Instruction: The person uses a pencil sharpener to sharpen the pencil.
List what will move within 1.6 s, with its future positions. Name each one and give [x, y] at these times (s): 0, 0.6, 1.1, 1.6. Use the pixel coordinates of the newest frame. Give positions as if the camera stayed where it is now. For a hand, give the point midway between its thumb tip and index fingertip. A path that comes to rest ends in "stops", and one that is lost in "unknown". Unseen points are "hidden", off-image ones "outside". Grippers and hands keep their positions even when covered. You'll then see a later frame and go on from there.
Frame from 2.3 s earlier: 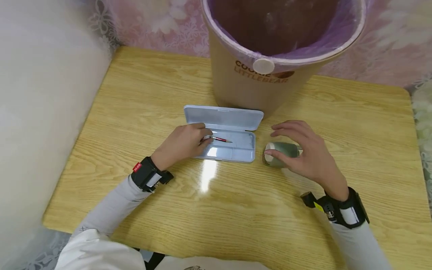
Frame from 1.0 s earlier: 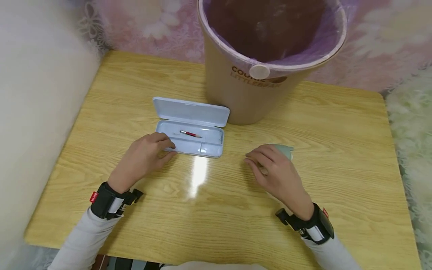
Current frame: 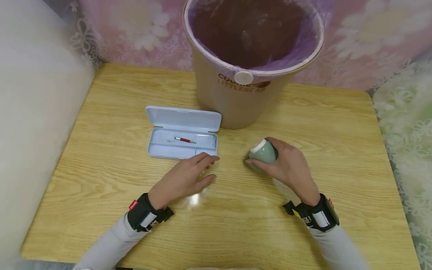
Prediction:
green pencil sharpener: [263, 154] [261, 154] [250, 149] hidden
left hand: [220, 168] [268, 161] [256, 150] unknown
right hand: [260, 153] [265, 142] [261, 149] unknown

